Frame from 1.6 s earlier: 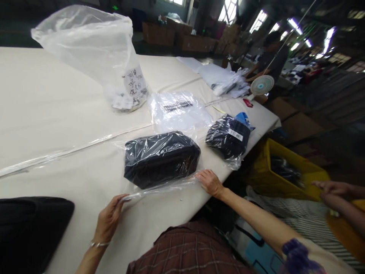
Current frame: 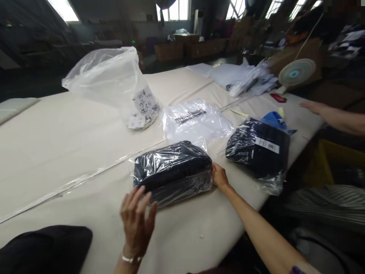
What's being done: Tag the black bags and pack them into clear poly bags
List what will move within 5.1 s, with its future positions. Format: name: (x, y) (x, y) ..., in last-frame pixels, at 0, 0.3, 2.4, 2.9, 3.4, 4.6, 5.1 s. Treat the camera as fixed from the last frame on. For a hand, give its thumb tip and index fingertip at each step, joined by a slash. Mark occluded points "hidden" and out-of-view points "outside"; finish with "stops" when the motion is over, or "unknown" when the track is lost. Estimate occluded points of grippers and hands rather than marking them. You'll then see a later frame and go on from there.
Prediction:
black bag in clear poly bag: (173, 173) (170, 172) hidden hidden (167, 168) stops
blue tape dispenser: (276, 123) (276, 123) (272, 122) (278, 139) (291, 172) (231, 156) (230, 155)
left hand: (151, 202)/(147, 192) (177, 181)/(176, 172) unknown
right hand: (211, 164)/(211, 171) (211, 164)/(211, 170) (277, 134)/(286, 130) unknown

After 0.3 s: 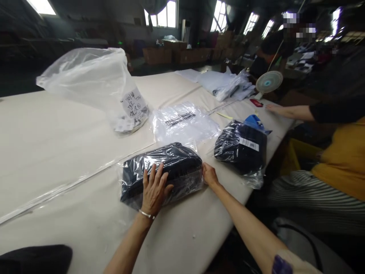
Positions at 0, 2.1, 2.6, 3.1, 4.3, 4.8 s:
blue tape dispenser: (256, 124) (254, 124) (260, 138) (271, 167) (221, 156) (220, 155)
right hand: (203, 164)/(203, 170) (259, 135)/(266, 131) unknown

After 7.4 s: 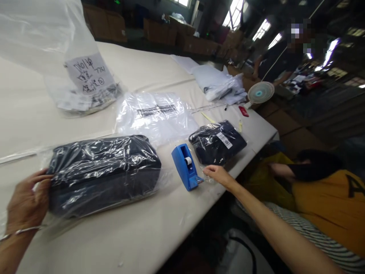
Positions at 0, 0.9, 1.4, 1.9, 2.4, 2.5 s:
black bag in clear poly bag: hidden hidden (119, 173) (107, 184) (108, 182) (110, 181)
right hand: (203, 170)/(204, 173) (204, 189)/(205, 189) (148, 210)/(154, 213) (76, 195)/(74, 194) (71, 192)/(48, 171) (78, 193)/(57, 174)

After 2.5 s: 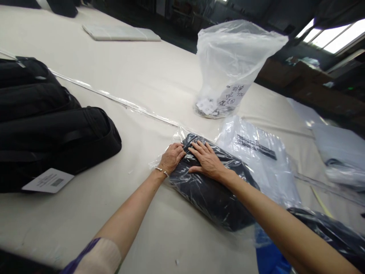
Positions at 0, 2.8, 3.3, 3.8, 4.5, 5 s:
black bag in clear poly bag: (213, 183) hidden hidden hidden (284, 191) (205, 189)
right hand: (189, 170)/(189, 148) outside outside outside (264, 260)/(245, 233) outside

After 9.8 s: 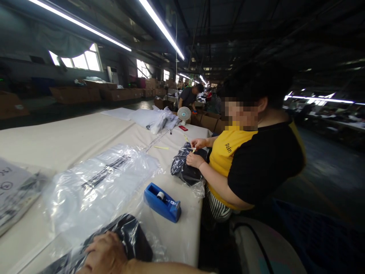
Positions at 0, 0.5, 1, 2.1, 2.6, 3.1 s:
black bag in clear poly bag: (108, 248) outside outside outside outside outside

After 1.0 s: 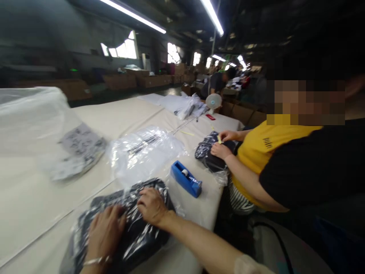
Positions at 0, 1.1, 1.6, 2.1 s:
black bag in clear poly bag: (123, 226) (122, 215) (125, 211) (128, 229)
right hand: (136, 208)/(136, 208) (118, 228)/(127, 227) (113, 242)/(117, 243) (115, 237)/(114, 243)

